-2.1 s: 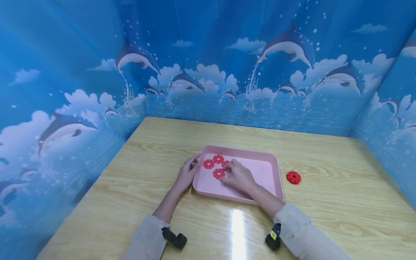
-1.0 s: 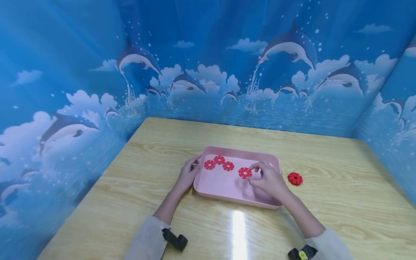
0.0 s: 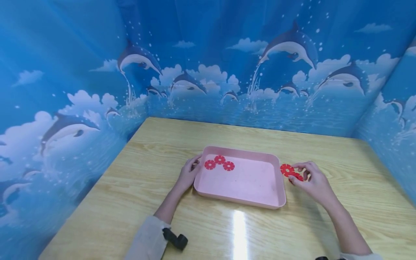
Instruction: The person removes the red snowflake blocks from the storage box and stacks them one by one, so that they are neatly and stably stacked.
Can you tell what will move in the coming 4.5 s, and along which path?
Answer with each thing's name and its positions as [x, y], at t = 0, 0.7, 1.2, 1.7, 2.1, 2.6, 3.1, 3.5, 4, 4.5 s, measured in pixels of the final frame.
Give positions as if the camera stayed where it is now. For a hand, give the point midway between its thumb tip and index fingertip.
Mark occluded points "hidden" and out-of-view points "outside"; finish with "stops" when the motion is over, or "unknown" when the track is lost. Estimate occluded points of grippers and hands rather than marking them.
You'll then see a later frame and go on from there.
red snowflake block: [287, 170] [298, 174] [297, 176] stops
right hand: [291, 173] [302, 176] [302, 178] [302, 179] [301, 179] [301, 179] [301, 178] [301, 178] [303, 174] [291, 164]

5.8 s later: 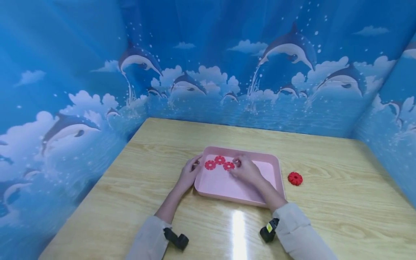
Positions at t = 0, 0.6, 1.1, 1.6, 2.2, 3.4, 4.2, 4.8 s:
red snowflake block: [229, 166] [229, 167] [230, 166] [235, 165] [254, 166] [295, 170] [297, 176] [296, 176]
right hand: [230, 167] [231, 167] [232, 168] [237, 166] [258, 168] [299, 173] [302, 178] [302, 178]

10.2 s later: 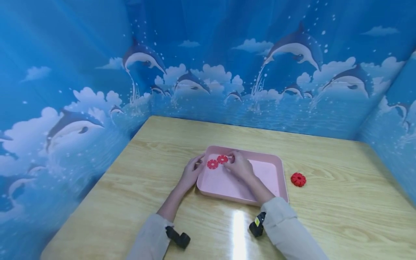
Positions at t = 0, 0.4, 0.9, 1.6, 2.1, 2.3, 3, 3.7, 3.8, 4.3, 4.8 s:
red snowflake block: [222, 159] [222, 159] [223, 160] [224, 161] [228, 160] [234, 159] [254, 161] [279, 166] [284, 166] [300, 168] [302, 174]
right hand: [225, 160] [224, 160] [225, 161] [226, 161] [229, 161] [236, 161] [258, 163] [284, 168] [287, 168] [303, 170] [306, 175]

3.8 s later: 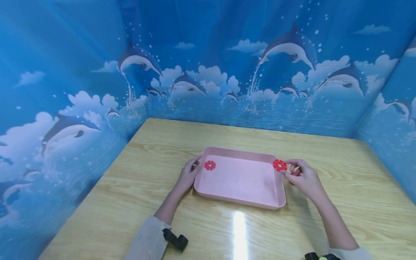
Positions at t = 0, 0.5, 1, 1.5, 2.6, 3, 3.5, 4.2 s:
red snowflake block: [280, 165] [296, 167] [299, 173] [297, 176] stops
right hand: [283, 167] [299, 169] [302, 174] stops

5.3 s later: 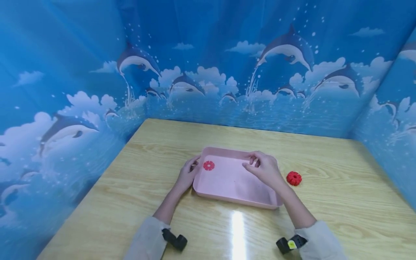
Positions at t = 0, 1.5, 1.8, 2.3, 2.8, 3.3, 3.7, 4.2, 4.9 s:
red snowflake block: [209, 165] [209, 165] [209, 165] [210, 164] [214, 163] [226, 163] [236, 165] [252, 166] [273, 166]
right hand: [244, 161] [211, 167] [211, 167] [213, 167] [216, 165] [228, 166] [240, 167] [256, 169] [278, 170]

